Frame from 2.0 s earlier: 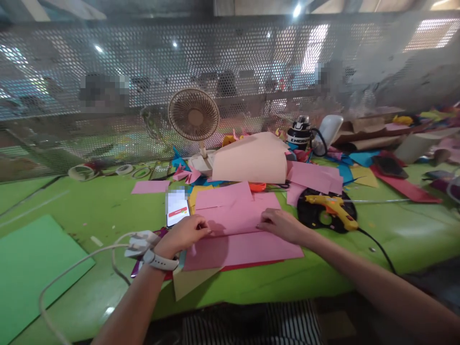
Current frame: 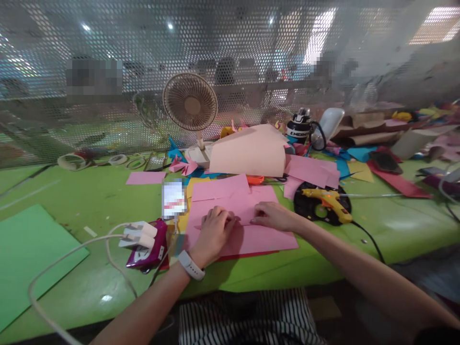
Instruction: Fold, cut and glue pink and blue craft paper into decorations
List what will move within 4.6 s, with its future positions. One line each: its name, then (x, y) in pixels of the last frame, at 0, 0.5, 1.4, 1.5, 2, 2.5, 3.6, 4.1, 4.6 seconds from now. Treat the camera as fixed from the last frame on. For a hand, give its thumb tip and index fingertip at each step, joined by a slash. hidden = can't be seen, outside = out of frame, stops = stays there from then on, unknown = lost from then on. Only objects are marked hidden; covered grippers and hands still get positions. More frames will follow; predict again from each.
left hand: (236, 220)/(233, 222) (222, 220)/(214, 223) (261, 252)/(253, 217) (260, 251)/(252, 217) (261, 251)/(254, 216) (259, 250)/(249, 217) unknown
right hand: (251, 221)/(257, 221) (256, 221)/(265, 221) (255, 220)/(263, 221) (256, 220)/(264, 221) (275, 213)/(283, 217) (249, 261)/(248, 220) (248, 261)/(249, 221) unknown

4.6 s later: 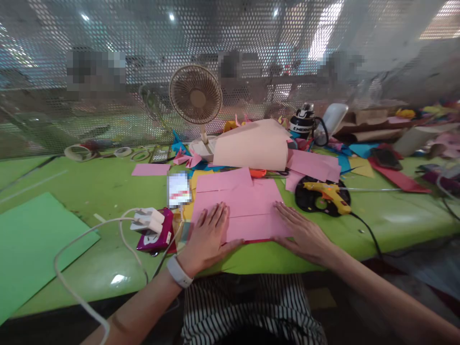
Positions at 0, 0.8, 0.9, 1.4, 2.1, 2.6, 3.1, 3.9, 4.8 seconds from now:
left hand: (241, 244)/(231, 209) (232, 245)/(224, 212) (231, 246)/(221, 213) (232, 239)/(217, 209) (240, 243)/(234, 210) (225, 233)/(220, 208) (228, 222)/(237, 216) (229, 208)/(235, 207) (258, 233)/(250, 202)
right hand: (276, 239)/(275, 206) (259, 241)/(252, 208) (269, 237)/(264, 204) (274, 234)/(270, 203) (269, 235)/(262, 205) (276, 221)/(270, 209) (263, 214)/(256, 215) (255, 203)/(257, 207) (255, 202)/(263, 205)

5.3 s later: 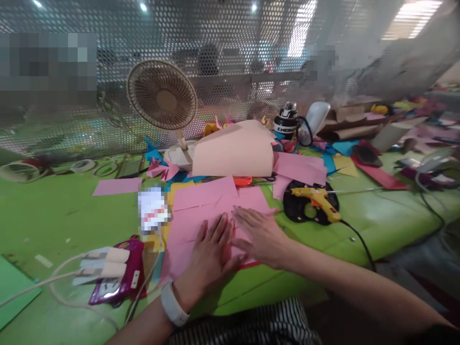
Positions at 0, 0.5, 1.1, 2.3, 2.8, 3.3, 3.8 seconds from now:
folded pink paper triangle: (226, 212) (226, 210) (228, 221) (219, 227) (224, 220) (224, 223) (223, 225)
left hand: (243, 259)/(236, 224) (243, 259)/(234, 224) (247, 266)/(233, 226) (223, 275)/(211, 233) unknown
right hand: (235, 241)/(234, 214) (235, 257)/(234, 220) (257, 254)/(252, 217) (211, 243)/(229, 242) (260, 229)/(276, 227) (236, 225)/(251, 229) (243, 231)/(246, 223)

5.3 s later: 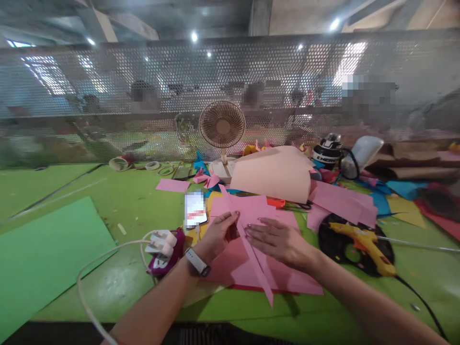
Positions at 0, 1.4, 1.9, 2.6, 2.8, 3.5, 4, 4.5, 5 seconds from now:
folded pink paper triangle: (246, 241) (256, 234) (258, 233) (257, 233) (257, 232) (253, 220) stops
left hand: (242, 215)/(239, 217) (253, 229)/(257, 238) (260, 234)/(261, 246) (254, 229)/(261, 231) (253, 228)/(261, 230) (242, 219)/(245, 218) (241, 218)/(243, 216) (242, 218)/(243, 217) (243, 220)/(247, 220)
right hand: (264, 242)/(250, 241) (256, 246)/(255, 246) (258, 243)/(257, 245) (263, 233)/(262, 234) (263, 233)/(265, 233) (269, 220)/(263, 217) (271, 217)/(265, 218) (278, 212)/(278, 211) (271, 219)/(267, 224)

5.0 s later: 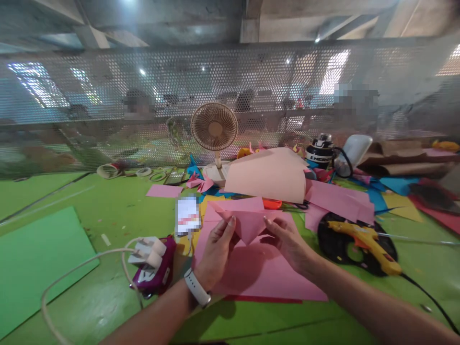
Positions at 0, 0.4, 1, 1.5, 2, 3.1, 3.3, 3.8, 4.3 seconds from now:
folded pink paper triangle: (247, 224) (247, 226) (244, 226) (246, 224) (245, 223) (244, 223) (244, 223) (244, 224) (237, 233)
left hand: (237, 222)/(241, 222) (236, 220)/(239, 225) (257, 240)/(261, 246) (254, 242)/(258, 248) (257, 239)/(263, 246) (257, 241)/(261, 245) (257, 241)/(261, 246) (252, 246)/(252, 253) (246, 247)/(248, 245)
right hand: (267, 220)/(263, 225) (260, 226)/(258, 232) (260, 227)/(261, 234) (284, 200)/(277, 204) (256, 236)/(261, 239) (258, 232)/(260, 238) (263, 223)/(266, 233) (281, 202)/(277, 212) (270, 216)/(265, 234)

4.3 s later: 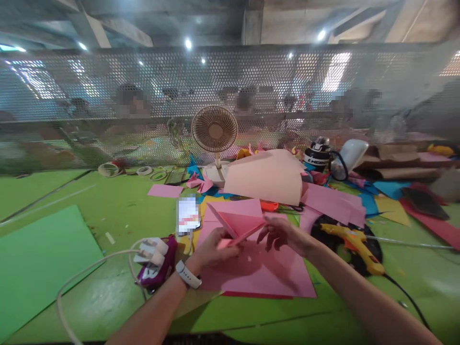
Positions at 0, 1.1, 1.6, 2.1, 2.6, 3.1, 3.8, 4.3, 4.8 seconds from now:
black-handled scissors: hidden (294, 206) (288, 204) (286, 249) (285, 253) (289, 253) (289, 265) (282, 270) (281, 271)
left hand: (244, 249)/(246, 247) (232, 228)/(236, 223) (229, 226)/(233, 221) (231, 228)/(234, 224) (232, 231)/(235, 219) (232, 232)/(232, 229) (227, 222)/(226, 217) (231, 225)/(229, 221) (232, 225)/(230, 222)
right hand: (267, 220)/(262, 237) (296, 206)/(296, 203) (297, 202)/(299, 201) (299, 254)/(300, 251) (299, 258)/(304, 253) (301, 266)/(310, 265) (298, 277)/(304, 281) (288, 283)/(295, 283) (287, 280)/(297, 285)

